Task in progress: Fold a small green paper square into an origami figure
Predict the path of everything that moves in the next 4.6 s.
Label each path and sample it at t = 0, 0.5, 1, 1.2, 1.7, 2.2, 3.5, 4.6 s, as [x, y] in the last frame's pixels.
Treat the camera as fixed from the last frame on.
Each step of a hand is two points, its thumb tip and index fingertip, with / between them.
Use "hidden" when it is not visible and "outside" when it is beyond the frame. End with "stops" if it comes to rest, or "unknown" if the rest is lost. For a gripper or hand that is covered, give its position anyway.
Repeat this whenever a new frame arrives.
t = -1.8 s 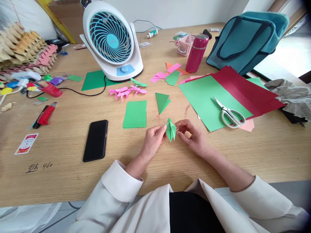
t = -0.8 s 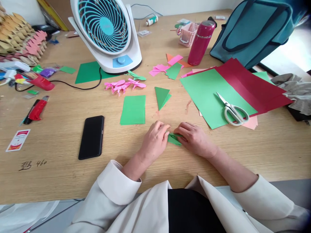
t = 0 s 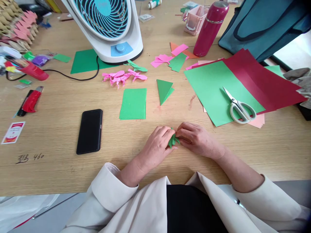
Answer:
left hand: [175, 146]/[176, 136] [173, 144]/[174, 139] [170, 144]/[175, 141] [170, 144]/[177, 139] [169, 145]/[177, 137] stops
right hand: [179, 138]/[176, 140] [178, 136]/[175, 137] [177, 134]/[178, 135] [177, 133]/[178, 135] [176, 132]/[175, 132] [177, 131]/[176, 133] [185, 142]/[175, 136] [183, 142]/[175, 137]

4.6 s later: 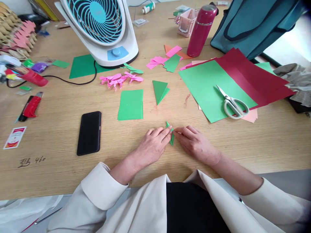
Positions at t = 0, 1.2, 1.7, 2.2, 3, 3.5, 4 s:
left hand: [164, 143]/[172, 134] [167, 134]/[168, 134] [165, 131]/[166, 125] [164, 135]/[169, 132] [164, 154]/[168, 131] [164, 154]/[170, 132] unknown

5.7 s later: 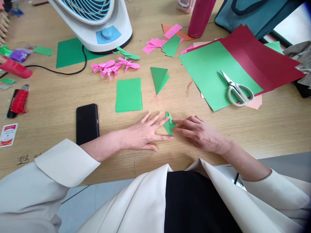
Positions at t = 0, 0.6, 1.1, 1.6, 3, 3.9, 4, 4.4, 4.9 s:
small green origami figure: [169, 124] [169, 124] [175, 117] [169, 114] [164, 120] [167, 118] [167, 119] [169, 117] [168, 115]
left hand: [157, 149]/[173, 139] [163, 131]/[168, 122] [172, 116]/[166, 120] [173, 111]/[166, 111] [160, 105]/[155, 120] [166, 114]/[160, 122] [165, 114]/[159, 122] [166, 116]/[163, 123] [170, 119]/[160, 124]
right hand: [185, 135]/[173, 131] [184, 137]/[170, 134] [188, 121]/[183, 114] [173, 111]/[175, 117] [160, 122]/[162, 130] [166, 112]/[172, 120] stops

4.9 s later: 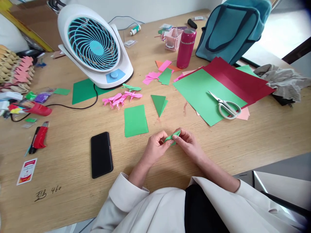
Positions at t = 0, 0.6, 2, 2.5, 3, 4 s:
small green origami figure: [173, 137] [173, 139] [173, 142] [172, 143] [172, 141] [177, 141]
left hand: [175, 139]/[166, 145] [174, 141]/[170, 146] [174, 148]/[175, 146] [175, 149]/[173, 148] [174, 149]/[174, 147] [174, 141]/[170, 143]
right hand: [173, 135]/[175, 140] [174, 138]/[176, 143] [175, 142]/[176, 144] [174, 142]/[174, 145] [175, 142]/[176, 145] [179, 140]/[181, 139]

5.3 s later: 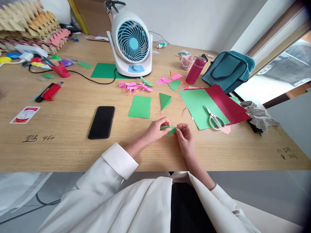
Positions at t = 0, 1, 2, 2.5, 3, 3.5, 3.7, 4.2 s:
small green origami figure: [170, 130] [169, 134] [167, 136] [167, 136] [166, 139] stops
left hand: [170, 129]/[169, 128] [171, 133]/[170, 133] [166, 133]/[170, 133] [164, 134]/[168, 134] [164, 136]/[168, 137] [165, 140]/[167, 139] stops
right hand: [177, 128]/[178, 128] [171, 137]/[170, 136] [171, 141]/[168, 140] stops

